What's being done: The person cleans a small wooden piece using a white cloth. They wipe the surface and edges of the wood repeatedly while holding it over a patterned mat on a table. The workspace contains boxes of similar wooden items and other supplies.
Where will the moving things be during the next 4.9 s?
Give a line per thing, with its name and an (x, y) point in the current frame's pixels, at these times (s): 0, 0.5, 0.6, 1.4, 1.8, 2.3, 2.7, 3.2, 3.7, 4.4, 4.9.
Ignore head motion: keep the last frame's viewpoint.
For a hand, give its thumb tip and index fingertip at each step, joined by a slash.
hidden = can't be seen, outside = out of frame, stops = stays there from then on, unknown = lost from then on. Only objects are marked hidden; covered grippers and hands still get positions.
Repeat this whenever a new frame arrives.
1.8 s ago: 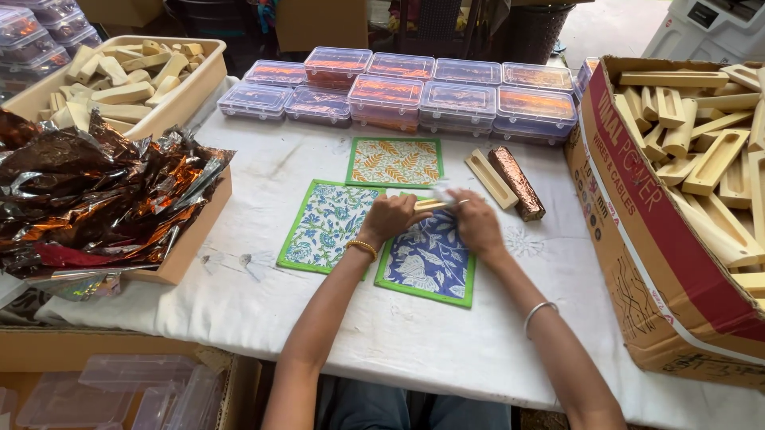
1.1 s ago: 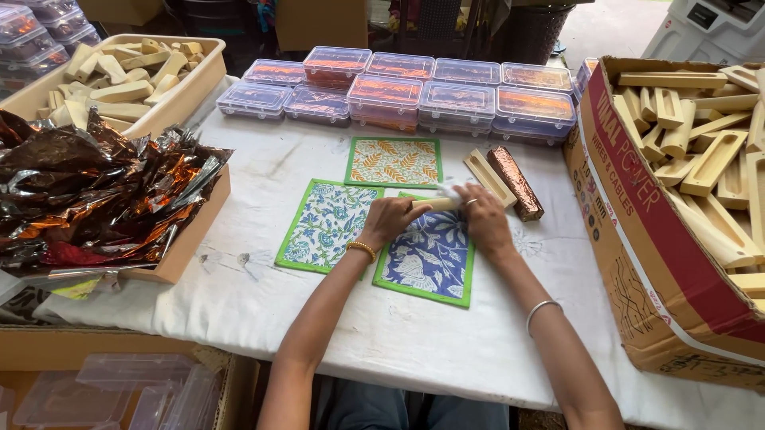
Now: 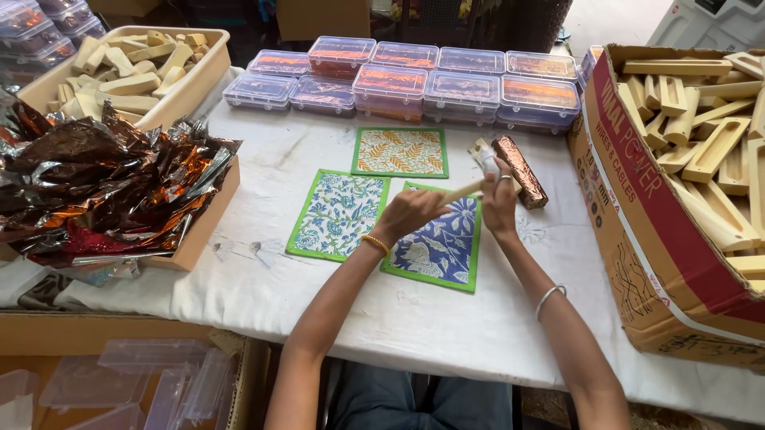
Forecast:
grooved wooden block: (463, 192) (464, 186) (467, 184) (466, 190) (479, 183) (487, 170) (493, 183) (487, 201) (477, 205) (489, 191) (486, 185)
white cloth: (488, 162) (495, 159) (492, 158) (490, 162) (490, 173) (474, 182) (482, 188) (499, 184) (495, 184) (497, 183) (475, 198)
left hand: (449, 210)/(437, 200) (442, 189)/(445, 197) (451, 200)/(441, 190) (447, 205)/(434, 195) (457, 208)/(442, 198) (456, 211)/(456, 186) (465, 230)/(467, 205) (462, 238)/(470, 208) (465, 232)/(468, 206) (462, 212)/(472, 233) (459, 214)/(463, 236)
right hand: (487, 171)/(492, 155) (502, 166)/(499, 157) (506, 168)/(501, 162) (503, 169)/(494, 164) (511, 179)/(480, 175) (491, 172)/(472, 174) (504, 174)/(487, 172) (525, 169)/(503, 175) (519, 167)/(496, 178) (521, 160)/(500, 160) (494, 167)/(483, 171)

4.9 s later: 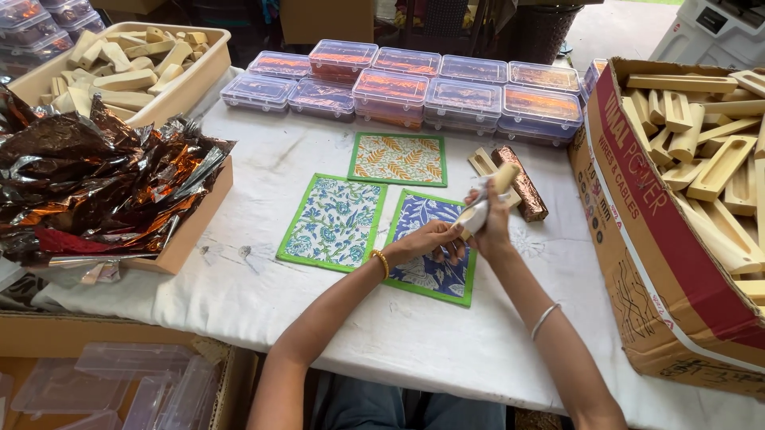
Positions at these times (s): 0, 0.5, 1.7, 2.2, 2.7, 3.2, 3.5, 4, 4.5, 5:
grooved wooden block: (488, 198) (491, 216) (495, 180) (474, 219) (447, 217) (452, 203) (454, 202) (450, 216) (379, 183) (369, 182)
grooved wooden block: (490, 173) (490, 173) (490, 173) (490, 173) (490, 173) (490, 173) (490, 173) (490, 173) (490, 173) (476, 183)
white cloth: (477, 210) (532, 190) (469, 214) (450, 215) (481, 237) (488, 202) (488, 198) (478, 208) (496, 203) (495, 196)
left hand: (460, 226)/(463, 248) (468, 231)/(463, 251) (438, 199)/(460, 230) (447, 217)/(426, 227) (439, 211)/(416, 199) (427, 198)/(405, 199) (431, 197)/(418, 218) (434, 214)/(414, 215) (384, 182)/(369, 193) (406, 198)/(395, 179)
right hand: (496, 181)/(485, 184) (536, 168)/(526, 176) (471, 183)/(468, 190) (461, 208)/(461, 201) (449, 240)/(457, 224) (474, 196)/(483, 193) (494, 185)/(488, 194) (480, 187)/(483, 187) (500, 209)/(506, 194) (494, 209)/(500, 192)

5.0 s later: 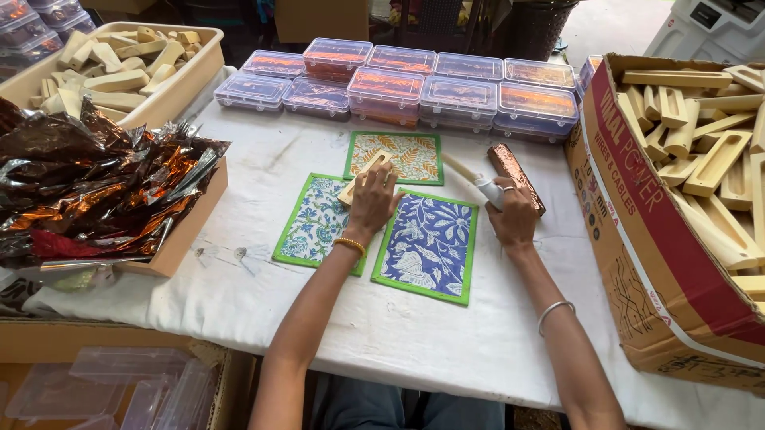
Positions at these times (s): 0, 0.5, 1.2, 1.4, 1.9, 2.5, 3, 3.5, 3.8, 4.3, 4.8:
grooved wooden block: (470, 176) (430, 202) (458, 210) (448, 212) (455, 209) (453, 214) (455, 217) (453, 213) (461, 213) (451, 219) (449, 213)
white cloth: (490, 190) (494, 195) (425, 211) (459, 206) (429, 210) (436, 206) (448, 203) (457, 202) (438, 209) (451, 206) (460, 202)
left hand: (402, 193)/(391, 175) (417, 217)/(407, 187) (425, 223)/(433, 186) (431, 228)/(431, 198) (428, 224)/(422, 204) (439, 227)/(427, 210) (439, 229)/(429, 209) (437, 227)/(432, 206) (438, 230)/(428, 210) (439, 230)/(435, 208) (440, 226)/(433, 203)
right hand: (489, 203)/(495, 186) (489, 191)/(499, 187) (429, 223)/(427, 209) (463, 212)/(465, 207) (439, 216)/(433, 205) (439, 219)/(434, 212) (454, 217)/(454, 205) (471, 217)/(472, 203) (439, 219)/(435, 210) (458, 211)/(455, 207) (468, 215)/(463, 208)

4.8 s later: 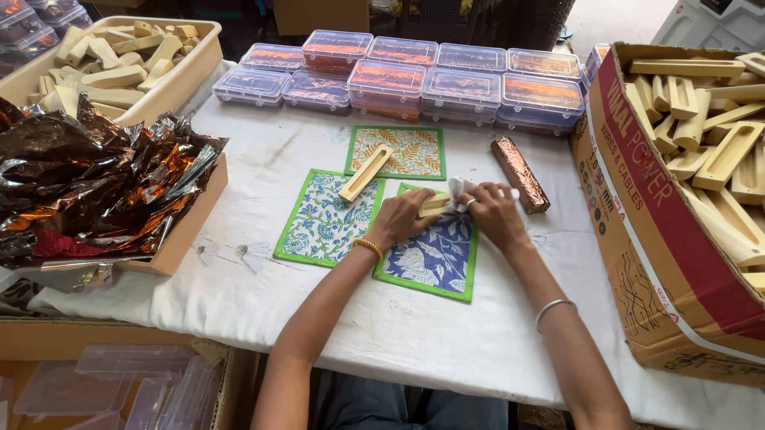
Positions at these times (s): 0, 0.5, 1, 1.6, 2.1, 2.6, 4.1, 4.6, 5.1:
white cloth: (459, 192) (455, 195) (456, 195) (465, 193) (452, 198) (437, 205) (469, 186) (480, 184) (456, 187)
left hand: (440, 217)/(433, 194) (435, 217)/(428, 195) (437, 221)/(433, 194) (439, 222)/(437, 194) (437, 222)/(430, 202) (433, 223)/(424, 206) (442, 231)/(429, 205) (438, 222)/(422, 203) (435, 218)/(429, 171)
right hand: (468, 206)/(462, 198) (464, 201)/(456, 196) (460, 203)/(456, 196) (470, 198)/(465, 194) (455, 208)/(452, 200) (444, 213)/(441, 204) (455, 204)/(465, 176) (465, 201)/(478, 174) (447, 214)/(450, 183)

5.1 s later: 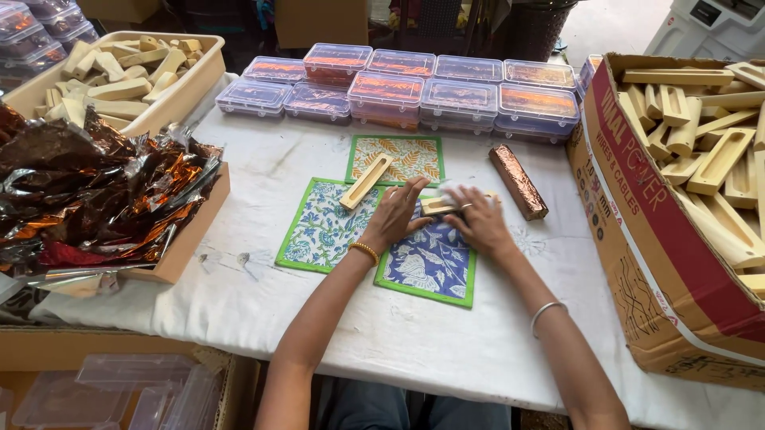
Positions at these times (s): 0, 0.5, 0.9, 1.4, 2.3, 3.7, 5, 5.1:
white cloth: (453, 192) (440, 193) (460, 192) (473, 190) (482, 169) (457, 189) (434, 188) (449, 197)
left hand: (432, 223)/(426, 177) (427, 217)/(421, 199) (428, 216)/(423, 202) (429, 216)/(422, 198) (439, 217)/(437, 179) (430, 222)/(428, 203) (424, 210)/(423, 192) (425, 212)/(424, 193)
right hand: (444, 218)/(447, 188) (428, 225)/(434, 190) (437, 220)/(452, 185) (457, 210)/(469, 183) (492, 186)/(497, 162) (460, 201)/(459, 188) (429, 210)/(430, 189) (446, 205)/(447, 188)

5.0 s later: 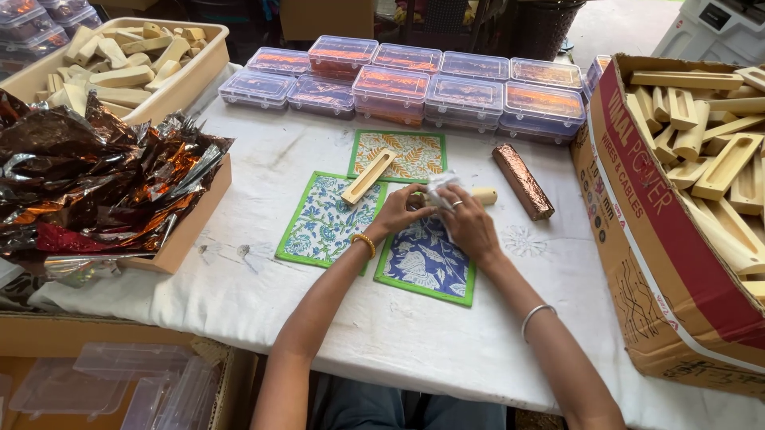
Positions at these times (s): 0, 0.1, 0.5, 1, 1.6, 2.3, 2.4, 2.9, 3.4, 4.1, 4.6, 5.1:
grooved wooden block: (460, 198) (458, 199) (464, 206) (460, 207) (463, 205) (462, 204) (458, 205) (464, 204) (456, 204) (457, 203) (462, 203) (444, 205)
white cloth: (443, 190) (458, 199) (446, 206) (476, 194) (449, 199) (442, 200) (464, 194) (429, 197) (476, 193) (472, 194) (440, 198) (451, 193)
left hand: (432, 211)/(432, 193) (433, 213)/(433, 194) (435, 225)/(429, 173) (435, 223)/(431, 175) (434, 223)/(428, 174) (435, 222)/(430, 176) (435, 222)/(431, 179) (433, 219)/(430, 177) (434, 219)/(432, 183) (435, 219)/(433, 183) (435, 220)/(434, 176) (421, 211)/(433, 196)
right hand: (438, 212)/(439, 190) (455, 207)/(456, 190) (452, 208)/(449, 194) (476, 200)/(472, 186) (448, 212)/(438, 190) (444, 211)/(434, 192) (470, 204)/(461, 186) (432, 211)/(428, 191) (474, 197)/(477, 184) (476, 200)/(473, 185) (445, 212)/(432, 191) (451, 206)/(449, 187)

